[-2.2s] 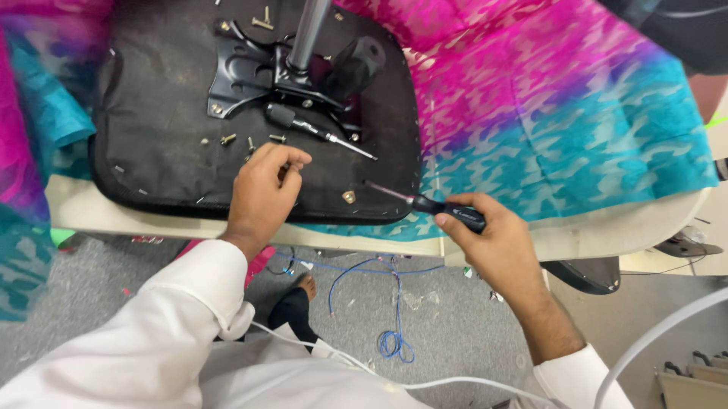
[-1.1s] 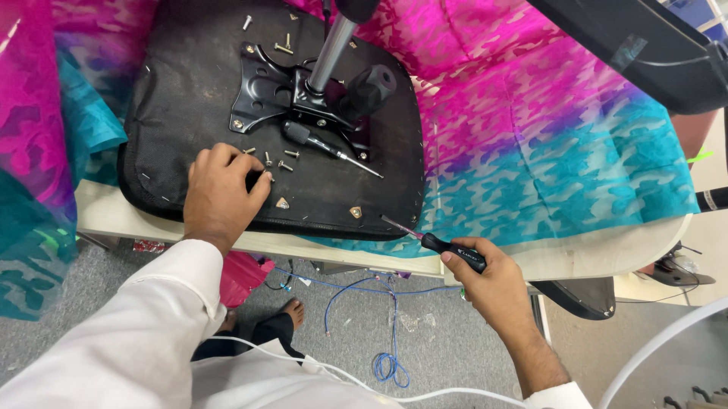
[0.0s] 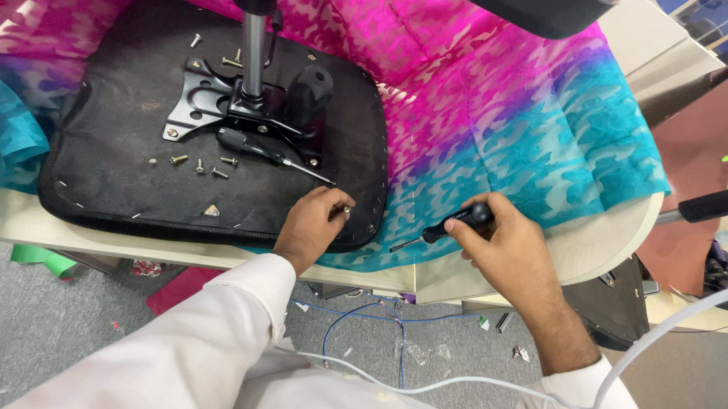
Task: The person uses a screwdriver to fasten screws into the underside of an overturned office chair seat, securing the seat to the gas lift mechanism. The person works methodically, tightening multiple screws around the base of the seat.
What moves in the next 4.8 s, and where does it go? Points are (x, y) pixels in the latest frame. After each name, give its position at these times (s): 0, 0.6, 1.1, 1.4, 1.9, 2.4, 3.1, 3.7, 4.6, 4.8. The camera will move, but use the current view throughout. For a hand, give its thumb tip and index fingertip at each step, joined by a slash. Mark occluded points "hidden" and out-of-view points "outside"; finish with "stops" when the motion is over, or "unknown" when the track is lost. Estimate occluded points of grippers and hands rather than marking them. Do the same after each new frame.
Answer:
black-handled screwdriver: (439, 231) (443, 211) (444, 207) (443, 208) (434, 187) (421, 182) (421, 179) (426, 182) (402, 171) (411, 173)
small metal screw: (346, 211) (345, 201) (358, 194) (366, 201) stops
left hand: (347, 213)/(351, 204) (348, 200)/(351, 192) (358, 196)/(357, 189) (367, 205)/(373, 199) (370, 213)/(371, 204) stops
right hand: (451, 227)/(467, 215) (456, 200)/(473, 195) (465, 198)/(479, 189) (458, 200)/(475, 189) (452, 179)/(467, 164) (436, 167)/(454, 164) (437, 164)/(455, 165) (444, 164)/(464, 168) (400, 166)/(422, 128) (413, 169)/(446, 129)

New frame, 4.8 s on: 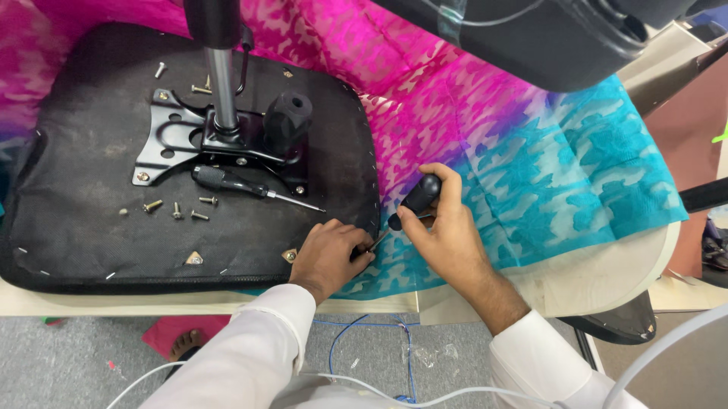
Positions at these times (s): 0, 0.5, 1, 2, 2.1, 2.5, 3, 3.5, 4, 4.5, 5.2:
black-handled screwdriver: (402, 216) (395, 213) (394, 222) (398, 230) stops
right hand: (403, 212)/(428, 170) (386, 209)/(408, 166) (396, 208)/(396, 181) (400, 233)/(408, 209) (402, 233)/(399, 201) (395, 232)/(393, 185) (404, 231)/(389, 198) (401, 224)/(399, 186) (401, 225)/(398, 192) (404, 221)/(407, 185) (396, 220)/(396, 192)

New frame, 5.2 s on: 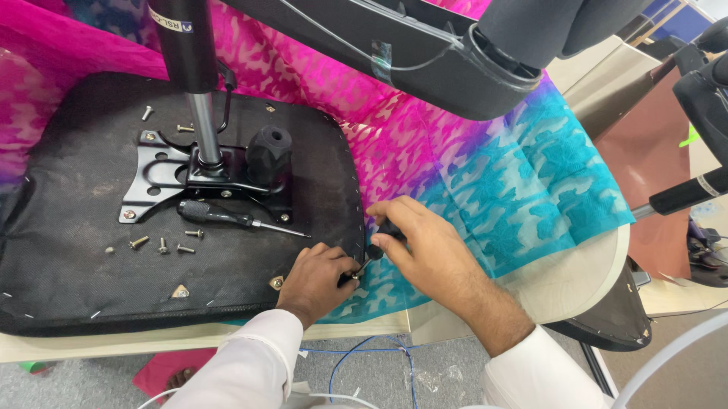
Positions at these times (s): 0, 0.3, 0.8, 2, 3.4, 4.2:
right hand: (374, 238)/(374, 212) (374, 242)/(376, 201) (379, 237)/(367, 198) (382, 230)/(371, 194) (374, 235)/(376, 193) (378, 233)/(381, 203)

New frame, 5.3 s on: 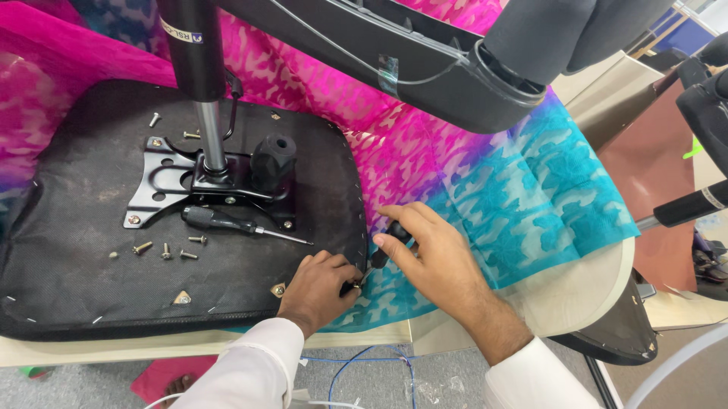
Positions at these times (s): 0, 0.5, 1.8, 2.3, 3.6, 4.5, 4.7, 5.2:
right hand: (383, 242)/(386, 214) (383, 237)/(378, 201) (377, 249)/(380, 203) (375, 250)/(380, 200) (382, 251)/(385, 197) stops

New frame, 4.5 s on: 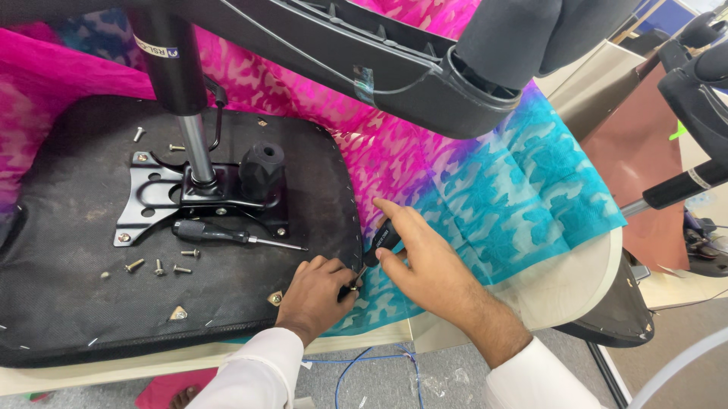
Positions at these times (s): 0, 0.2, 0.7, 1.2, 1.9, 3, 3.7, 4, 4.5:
right hand: (381, 255)/(378, 199) (380, 255)/(377, 200) (386, 254)/(381, 200) (382, 245)/(380, 200) (378, 249)/(378, 205) (386, 247)/(376, 199) (382, 244)/(379, 216) (388, 242)/(382, 203) (385, 243)/(378, 208)

